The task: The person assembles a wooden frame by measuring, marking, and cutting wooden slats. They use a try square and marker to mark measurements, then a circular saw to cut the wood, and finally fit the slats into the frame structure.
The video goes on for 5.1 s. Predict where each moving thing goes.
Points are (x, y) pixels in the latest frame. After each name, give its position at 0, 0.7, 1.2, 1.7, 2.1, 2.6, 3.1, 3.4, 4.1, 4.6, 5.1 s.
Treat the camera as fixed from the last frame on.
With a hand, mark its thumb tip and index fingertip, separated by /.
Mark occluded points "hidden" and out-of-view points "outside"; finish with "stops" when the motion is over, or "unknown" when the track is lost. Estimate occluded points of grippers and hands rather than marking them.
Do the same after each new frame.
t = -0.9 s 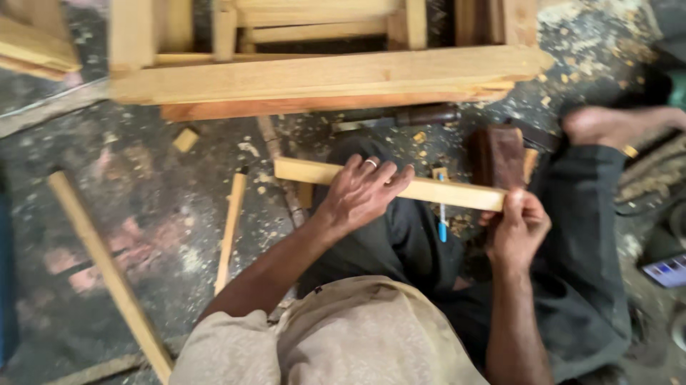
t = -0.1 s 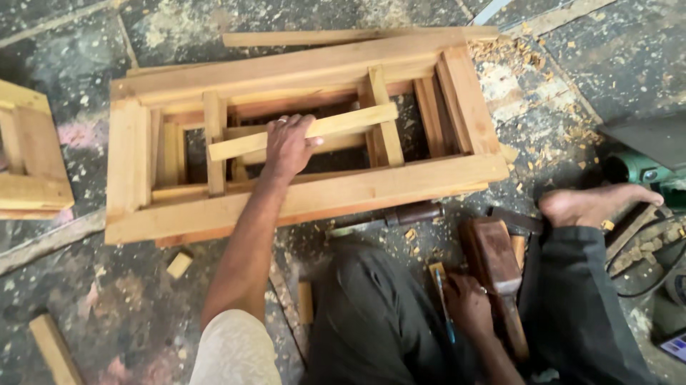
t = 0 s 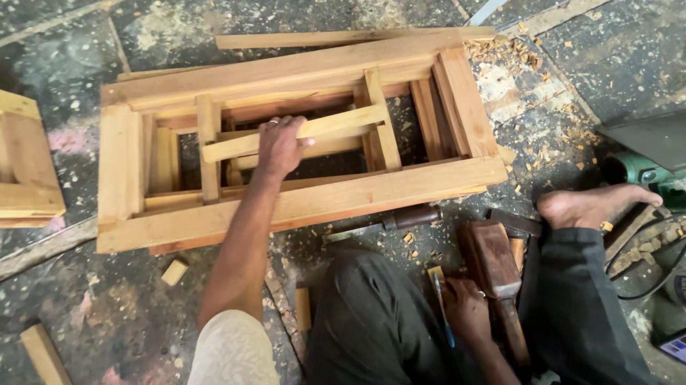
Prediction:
short pale wooden slat: (295, 133) (291, 133) (296, 130) (295, 129) (303, 121) (299, 133) (285, 131) (290, 125) (291, 121) stops
left hand: (312, 142)/(304, 120) (306, 145)/(299, 123) (312, 140)/(305, 117) (311, 141)/(304, 117) (318, 132)/(312, 106) (315, 145)/(310, 120) (304, 143)/(297, 119) (324, 139)/(313, 106) (335, 125)/(327, 103) stops
right hand: (444, 288)/(449, 281) (439, 287)/(449, 280) (436, 287)/(444, 281) (435, 286)/(443, 280) (433, 287)/(442, 280) (435, 289)/(444, 281) (430, 288)/(440, 280) (426, 282)/(437, 274) (409, 292)/(420, 278) stops

